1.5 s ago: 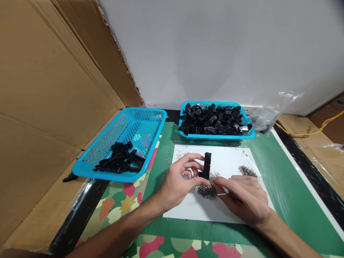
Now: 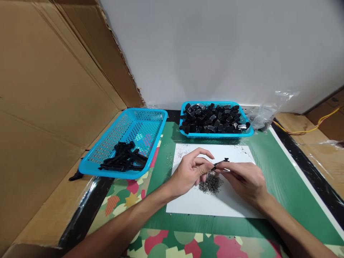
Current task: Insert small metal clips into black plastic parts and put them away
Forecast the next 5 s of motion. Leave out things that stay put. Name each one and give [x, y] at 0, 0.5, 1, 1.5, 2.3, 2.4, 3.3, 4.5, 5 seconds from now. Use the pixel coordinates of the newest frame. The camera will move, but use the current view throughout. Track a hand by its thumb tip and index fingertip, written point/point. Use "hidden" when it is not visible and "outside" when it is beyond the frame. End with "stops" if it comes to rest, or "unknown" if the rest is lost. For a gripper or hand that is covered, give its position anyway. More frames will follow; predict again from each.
long black plastic part: [219, 164] [218, 156] [217, 157] [215, 158] [213, 152] [212, 151] [216, 153] [216, 148] [216, 150]
left hand: [217, 163]/[213, 159] [215, 159]/[218, 154] [214, 159]/[217, 158] [214, 159]/[216, 160] [214, 153]/[213, 152] [212, 152]/[212, 151] [215, 158]/[221, 152] [217, 153]/[215, 157] [218, 155]/[217, 159]
right hand: [221, 167]/[218, 170] [231, 152]/[224, 152] [215, 145]/[219, 152] [214, 149]/[221, 157] [245, 138]/[249, 147] [244, 141]/[248, 148] [240, 147]/[242, 152] [220, 155]/[218, 158] [220, 155]/[218, 158]

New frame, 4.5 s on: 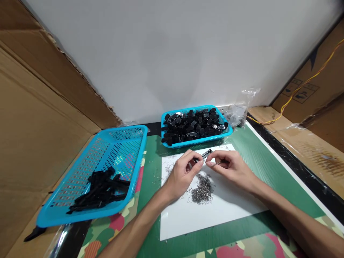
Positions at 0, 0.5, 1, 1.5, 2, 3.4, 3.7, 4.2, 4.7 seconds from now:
long black plastic part: [203, 156] [203, 158] [205, 165] [205, 167] [206, 169] [188, 162] [180, 160] stops
left hand: [204, 161]/[204, 165] [206, 163]/[206, 167] [210, 170]/[210, 162] [212, 172]/[212, 164] [214, 175]/[212, 165] [196, 157]/[199, 152] [187, 152]/[191, 152] [187, 154]/[193, 157] [188, 155]/[194, 158]
right hand: [207, 163]/[207, 166] [207, 163]/[207, 166] [216, 160]/[219, 164] [215, 160]/[217, 166] [214, 163]/[220, 169] [213, 153]/[207, 149] [206, 154]/[200, 153] [210, 151]/[207, 150] [206, 149]/[206, 147]

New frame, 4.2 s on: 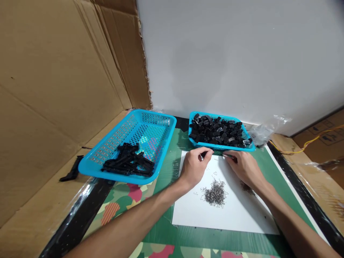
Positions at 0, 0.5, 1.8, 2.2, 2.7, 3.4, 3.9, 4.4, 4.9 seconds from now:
long black plastic part: [203, 156] [203, 156] [219, 158] [218, 156] [219, 160] [224, 169] stops
left hand: [212, 151]/[214, 156] [213, 152]/[215, 157] [228, 164]/[225, 172] [224, 162]/[219, 170] [222, 166]/[221, 155] [226, 175]/[230, 172] [223, 175]/[230, 171] [223, 172]/[227, 166] [228, 175]/[228, 166]
right hand: [228, 157]/[223, 155] [224, 154]/[222, 153] [227, 165]/[224, 168] [229, 171]/[223, 170] [232, 167]/[230, 172] [232, 167]/[231, 170] [230, 166]/[230, 171] [230, 166]/[230, 170] [242, 158]/[241, 159]

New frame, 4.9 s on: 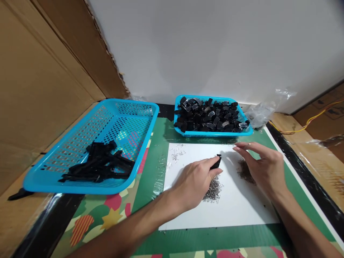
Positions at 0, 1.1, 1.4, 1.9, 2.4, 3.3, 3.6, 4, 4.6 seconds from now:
long black plastic part: [216, 163] [219, 166] [215, 164] [215, 130] hidden hidden hidden hidden hidden
left hand: [221, 169]/[222, 157] [218, 172]/[225, 171] [213, 170]/[224, 165] [226, 130]/[224, 126] [238, 87]/[226, 95] [157, 91]/[153, 101] [116, 150]/[105, 148] [112, 138]/[101, 138] [147, 102]/[139, 105]
right hand: [236, 148]/[236, 149] [223, 152]/[230, 157] [220, 150]/[227, 157] [247, 145]/[247, 147] [234, 155]/[230, 161] [244, 170]/[236, 164] [234, 158]/[231, 157] [252, 143]/[251, 149] [248, 154]/[246, 156]

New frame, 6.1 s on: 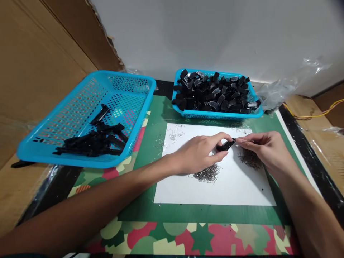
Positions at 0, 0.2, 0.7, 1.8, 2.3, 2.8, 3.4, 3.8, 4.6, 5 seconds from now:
long black plastic part: [225, 145] [225, 147] [222, 147] [223, 144] [222, 142] [225, 138] [226, 131] [223, 130] stops
thin metal pin tool: hidden hidden hidden hidden hidden hidden [238, 140] [236, 144] [236, 147] [235, 151]
left hand: [227, 154]/[233, 142] [226, 154]/[231, 140] [224, 153]/[223, 148] [221, 149]/[222, 147] [223, 146]/[227, 142] [228, 151]/[228, 150] [229, 141]/[227, 146] [225, 137]/[222, 144] [225, 141]/[222, 142] [223, 141]/[223, 144]
right hand: [233, 142]/[236, 143] [231, 143]/[235, 145] [232, 141]/[232, 144] [234, 138]/[239, 151] [236, 149]/[235, 148] [231, 142]/[233, 146] [227, 140]/[227, 143] [225, 141]/[223, 143] [226, 141]/[222, 142] [229, 141]/[224, 141]

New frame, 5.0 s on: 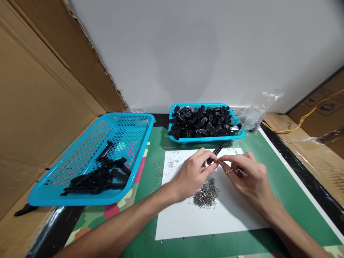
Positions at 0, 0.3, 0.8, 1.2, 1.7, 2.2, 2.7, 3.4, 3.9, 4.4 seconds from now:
long black plastic part: [214, 153] [213, 152] [220, 161] [220, 168] [220, 169] [221, 168] [220, 168] [222, 167] stops
thin metal pin tool: [230, 171] [229, 169] [230, 165] [232, 162] [232, 162] [232, 162] hidden hidden hidden hidden
left hand: [218, 163]/[219, 166] [218, 161]/[217, 165] [220, 170]/[225, 156] [225, 177]/[222, 172] [225, 176]/[224, 172] [225, 174]/[226, 170] [224, 175]/[226, 167] [223, 174]/[226, 168] [219, 169]/[227, 165] [215, 166]/[224, 161]
right hand: [223, 163]/[219, 163] [222, 163]/[220, 165] [234, 156]/[234, 161] [230, 164]/[231, 170] [228, 163]/[230, 169] [231, 163]/[229, 166] [233, 152]/[233, 155] [228, 152]/[233, 158] stops

